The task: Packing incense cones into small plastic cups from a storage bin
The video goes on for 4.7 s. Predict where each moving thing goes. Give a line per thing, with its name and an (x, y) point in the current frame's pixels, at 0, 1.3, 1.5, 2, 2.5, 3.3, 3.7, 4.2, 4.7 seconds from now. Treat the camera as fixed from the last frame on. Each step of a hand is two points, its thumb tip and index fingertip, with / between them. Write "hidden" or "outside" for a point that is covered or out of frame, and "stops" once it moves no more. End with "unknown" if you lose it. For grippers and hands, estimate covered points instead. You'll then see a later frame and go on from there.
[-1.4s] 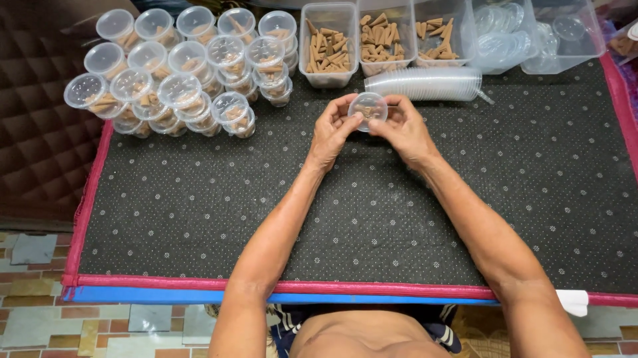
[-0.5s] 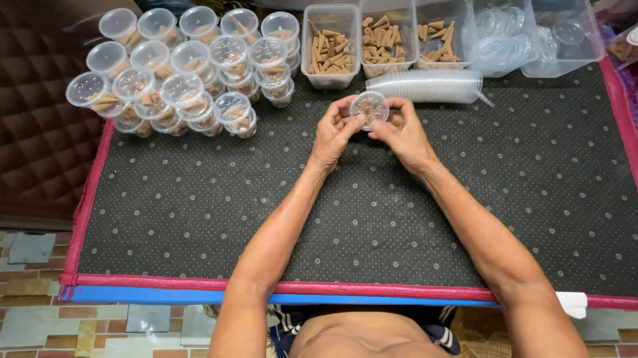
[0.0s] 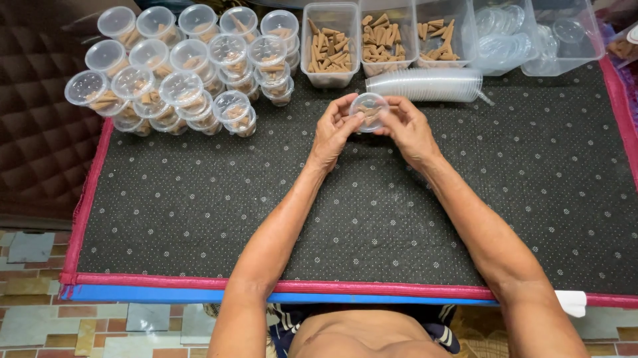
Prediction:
lidded clear plastic cup of incense cones: (369, 111) (371, 109) (372, 109) (368, 111) (367, 118) (351, 124) (263, 113) (229, 96) (227, 93)
left hand: (366, 113)/(357, 94) (365, 114)/(355, 96) (365, 115)/(355, 96) (370, 132)/(358, 104) (365, 138)/(357, 119) (351, 144)/(341, 127) (272, 137)/(257, 119) (237, 118)/(220, 105) (253, 136)/(239, 124)
right hand: (380, 112)/(380, 99) (383, 110)/(384, 95) (371, 122)/(384, 98) (369, 134)/(377, 102) (365, 138)/(371, 117) (353, 143)/(357, 126) (273, 133)/(277, 113) (245, 112)/(245, 94) (273, 132)/(272, 107)

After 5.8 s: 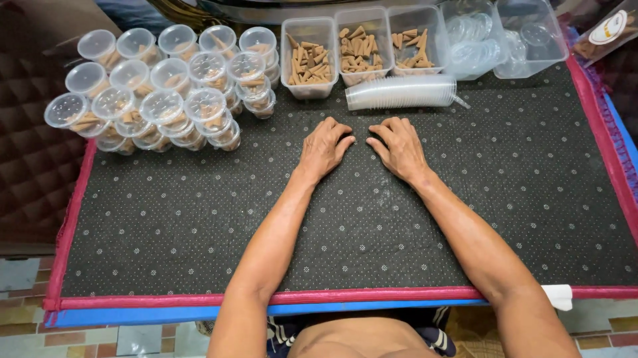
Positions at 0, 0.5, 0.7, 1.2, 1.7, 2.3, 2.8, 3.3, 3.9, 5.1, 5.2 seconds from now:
open clear plastic cup: (352, 98) (352, 98) (354, 95) (331, 110) (352, 124) (349, 127) stops
brown incense cone: hidden hidden hidden hidden hidden hidden hidden hidden (393, 57) (328, 135) (328, 135)
left hand: (353, 139)/(350, 132) (355, 120)/(353, 92) (358, 116)/(354, 84) (331, 125)/(319, 103) (342, 139)/(340, 111) (350, 149)/(339, 114) (351, 148)/(339, 112) (350, 147)/(340, 109) (351, 147)/(340, 110) stops
right hand: (370, 140)/(371, 130) (362, 134)/(369, 104) (360, 129)/(371, 94) (360, 129)/(372, 92) (357, 137)/(363, 107) (351, 143)/(358, 110) (366, 132)/(363, 101) (398, 61)/(399, 45) (408, 70)/(400, 66) (361, 114)/(356, 106) (359, 123)/(352, 108)

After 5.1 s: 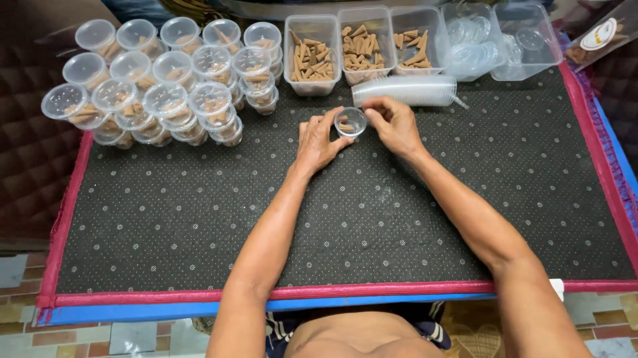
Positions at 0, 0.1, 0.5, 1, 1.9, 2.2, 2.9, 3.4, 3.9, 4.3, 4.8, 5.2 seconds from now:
open clear plastic cup: (350, 123) (349, 124) (345, 125) (342, 124) (342, 122) (342, 122) (342, 122) (334, 125) (333, 126) (315, 120) (318, 119) (322, 121)
brown incense cone: hidden hidden hidden hidden hidden hidden (343, 120) (325, 127) stops
left hand: (352, 143)/(342, 109) (351, 145)/(343, 110) (351, 146)/(337, 110) (349, 143)/(334, 110) (348, 142)/(333, 104) (347, 141)/(334, 105) (348, 141)/(335, 109) (333, 146)/(322, 108) (341, 145)/(324, 112) (323, 137)/(305, 106) (326, 137)/(307, 106) (328, 139)/(316, 117)
right hand: (366, 110)/(362, 102) (364, 118)/(357, 104) (358, 129)/(357, 108) (364, 94)/(367, 77) (373, 48)/(361, 33) (378, 42)/(359, 38) (346, 116)/(343, 108) (349, 134)/(347, 111) (346, 137)/(346, 114) (334, 52)/(320, 45) (326, 48)/(327, 56) (341, 63)/(335, 72)

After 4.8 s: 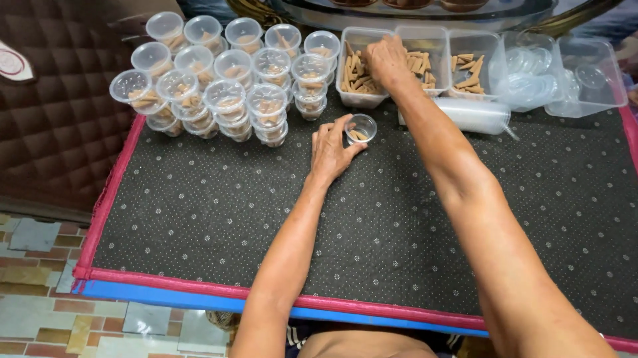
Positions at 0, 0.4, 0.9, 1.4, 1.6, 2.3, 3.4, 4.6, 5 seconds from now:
open clear plastic cup: (360, 129) (364, 132) (369, 133) (372, 135) (372, 136) (364, 129) (367, 131) (399, 146) (398, 144)
brown incense cone: hidden (381, 78) (368, 138) (370, 139) (369, 140) (363, 134) (363, 134) hidden hidden
left hand: (365, 148)/(351, 115) (368, 151)/(359, 127) (372, 153)/(362, 129) (374, 157)/(364, 121) (374, 155)/(364, 121) (369, 147)/(356, 119) (371, 148)/(359, 120) (395, 166)/(391, 129) (394, 163)/(391, 130)
right hand: (374, 60)/(375, 69) (392, 78)/(385, 86) (401, 113)/(397, 105) (373, 150)/(375, 138) (373, 150)/(373, 139) (375, 78)/(373, 68) (386, 53)/(380, 44) (401, 161)/(416, 131) (401, 159)/(414, 130)

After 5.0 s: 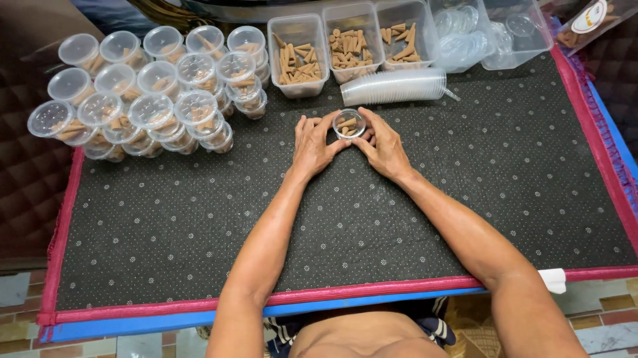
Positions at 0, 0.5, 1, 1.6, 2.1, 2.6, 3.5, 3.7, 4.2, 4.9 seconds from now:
clear round plastic lid: hidden hidden (460, 2) (458, 5) (367, 133) (351, 134) (526, 7) hidden hidden hidden
left hand: (349, 144)/(339, 113) (349, 144)/(339, 112) (348, 143)/(339, 111) (345, 146)/(335, 109) (362, 145)/(364, 135) (351, 138)/(347, 133) (328, 128)/(324, 113) (326, 125)/(321, 111) (325, 124)/(319, 110) (342, 132)/(331, 104)
right hand: (354, 140)/(360, 108) (443, 36)/(442, 25) (447, 25)/(456, 16) outside (370, 121)/(367, 119) (365, 136)/(363, 130) outside/(525, 1) (521, 17)/(534, 10) (440, 31)/(455, 18) (402, 57)/(402, 60)

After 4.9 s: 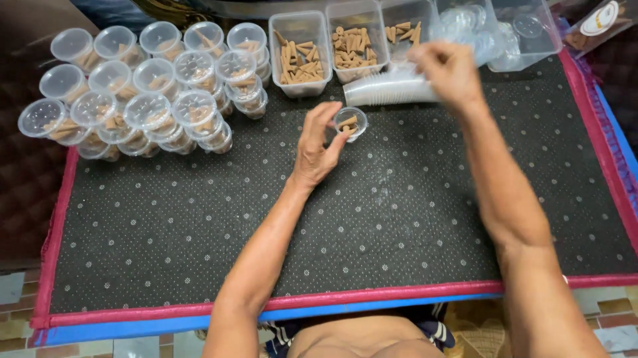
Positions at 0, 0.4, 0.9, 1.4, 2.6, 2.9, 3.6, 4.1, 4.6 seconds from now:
clear round plastic lid: (404, 68) (366, 133) (361, 148) (353, 143) (354, 131) (353, 135) (354, 135) stops
left hand: (348, 132)/(338, 104) (358, 144)/(355, 143) (360, 145)/(355, 144) (353, 138)/(352, 137) (348, 133)/(347, 132) (350, 135)/(348, 133) (350, 136)/(349, 134) (353, 142)/(351, 139) (352, 137)/(351, 134)
right hand: (410, 56)/(410, 59) (379, 115)/(367, 109) (363, 148)/(362, 143) (365, 145)/(363, 137) (367, 131)/(367, 127) (363, 130)/(363, 128) (367, 132)/(366, 129) (355, 146)/(353, 140) (366, 135)/(364, 131)

